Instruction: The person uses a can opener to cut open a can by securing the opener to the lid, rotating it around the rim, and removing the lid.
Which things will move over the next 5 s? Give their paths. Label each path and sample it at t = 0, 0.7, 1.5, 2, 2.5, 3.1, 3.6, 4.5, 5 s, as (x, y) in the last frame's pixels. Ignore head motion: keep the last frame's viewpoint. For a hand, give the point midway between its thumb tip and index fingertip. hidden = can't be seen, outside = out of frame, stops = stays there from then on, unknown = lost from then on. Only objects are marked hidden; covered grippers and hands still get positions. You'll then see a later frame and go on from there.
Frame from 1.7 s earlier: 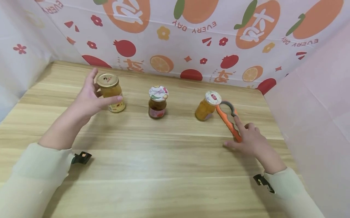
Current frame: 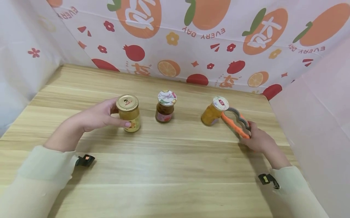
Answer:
tall glass jar of yellow fruit: (130, 117) (138, 127) (148, 134) (153, 137) (155, 140) (160, 144) (163, 147) (164, 150) (165, 150)
gold metal jar lid: (127, 102) (137, 113) (148, 120) (154, 124) (157, 125) (163, 129) (166, 132) stops
orange and gray jar opener: (237, 124) (256, 103) (216, 109) (195, 114) (176, 121) (164, 126) (160, 127) (157, 133) (157, 134)
left hand: (123, 115) (130, 125) (139, 133) (145, 135) (147, 138) (152, 141) (161, 143) stops
right hand: (236, 131) (251, 113) (219, 119) (201, 121) (185, 126) (174, 129) (169, 131) (167, 135) (167, 136)

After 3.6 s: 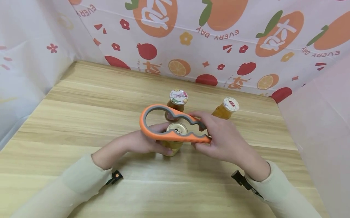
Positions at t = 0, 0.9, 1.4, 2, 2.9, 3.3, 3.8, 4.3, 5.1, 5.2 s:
gold metal jar lid: (177, 131) (177, 133) (177, 132) (177, 132) (178, 132) (178, 131) (178, 131) (178, 132) (186, 134) (187, 134)
orange and gray jar opener: (174, 125) (172, 131) (171, 132) (171, 133) (169, 137) (169, 138) (170, 140) (170, 142) (178, 144) (179, 144)
left hand: (175, 141) (175, 141) (174, 141) (176, 140) (175, 131) (174, 139) (175, 141) (175, 142) (170, 144) (169, 144)
right hand: (182, 129) (180, 134) (180, 134) (183, 134) (177, 125) (177, 123) (171, 124) (166, 125) (176, 126) (178, 126)

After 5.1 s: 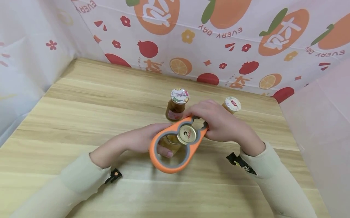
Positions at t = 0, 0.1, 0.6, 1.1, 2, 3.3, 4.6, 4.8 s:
tall glass jar of yellow fruit: (172, 143) (172, 142) (170, 139) (165, 134) (156, 126) (143, 108) (131, 96) (129, 96)
gold metal jar lid: (187, 134) (189, 134) (192, 136) (193, 137) (194, 139) (192, 140) (189, 139) (189, 139)
orange and gray jar opener: (179, 144) (180, 144) (185, 144) (186, 145) (187, 146) (185, 146) (182, 146) (181, 147)
left hand: (171, 144) (170, 144) (163, 143) (159, 140) (151, 129) (138, 109) (124, 94) (123, 93)
right hand: (178, 126) (179, 126) (185, 128) (186, 129) (188, 132) (186, 133) (182, 132) (182, 132)

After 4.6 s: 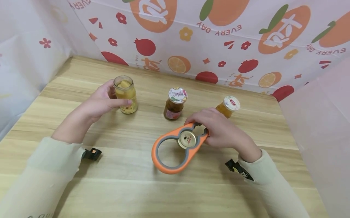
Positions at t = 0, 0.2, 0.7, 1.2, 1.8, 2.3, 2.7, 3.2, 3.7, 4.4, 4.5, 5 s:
gold metal jar lid: (187, 140) (186, 141) (188, 141) (186, 133) (182, 137) (178, 140) (181, 151) (163, 128) (157, 131) (142, 134) (139, 134) (127, 132)
orange and gray jar opener: (179, 147) (179, 147) (179, 147) (178, 139) (174, 140) (171, 142) (174, 144) (181, 142) (183, 140) (187, 139) (187, 139) (186, 142)
left hand: (121, 93) (120, 93) (99, 64) (141, 103) (168, 127) (170, 128) (170, 134) (154, 123) (149, 131) (135, 136) (133, 136) (124, 135)
right hand: (180, 133) (180, 133) (180, 133) (181, 129) (176, 130) (174, 131) (177, 133) (184, 132) (189, 130) (191, 130) (191, 130) (189, 133)

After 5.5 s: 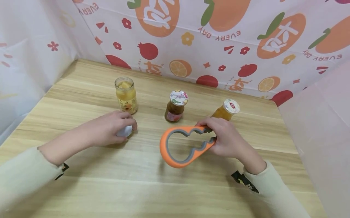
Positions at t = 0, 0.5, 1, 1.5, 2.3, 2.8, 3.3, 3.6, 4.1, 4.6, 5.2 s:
orange and gray jar opener: (186, 144) (188, 145) (187, 144) (186, 143) (186, 144) (187, 143) (186, 144) (186, 143) (185, 142) (186, 140) (185, 136)
dark jam jar with floral lid: (176, 107) (176, 107) (176, 107) (176, 107) (176, 107) (176, 106) (176, 106) (177, 106) (177, 109) (178, 114) (179, 121)
left hand: (121, 137) (120, 135) (119, 134) (136, 130) (160, 103) (166, 103) (170, 99) (172, 102) (172, 106) (173, 111) (172, 119)
right hand: (191, 136) (192, 137) (191, 137) (192, 135) (192, 135) (193, 134) (193, 134) (192, 134) (191, 133) (191, 131) (191, 128)

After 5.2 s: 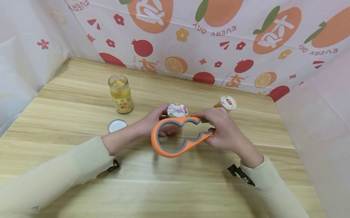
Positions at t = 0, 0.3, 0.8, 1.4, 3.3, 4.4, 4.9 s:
orange and gray jar opener: (181, 134) (180, 133) (180, 131) (177, 133) (174, 134) (175, 135) (172, 131)
dark jam jar with floral lid: (174, 119) (175, 123) (176, 129) (178, 133) hidden (178, 133) (177, 130)
left hand: (168, 117) (171, 122) (174, 131) (174, 135) unknown
right hand: (187, 125) (186, 124) (184, 122) (183, 123) (182, 119) (180, 113) (183, 116)

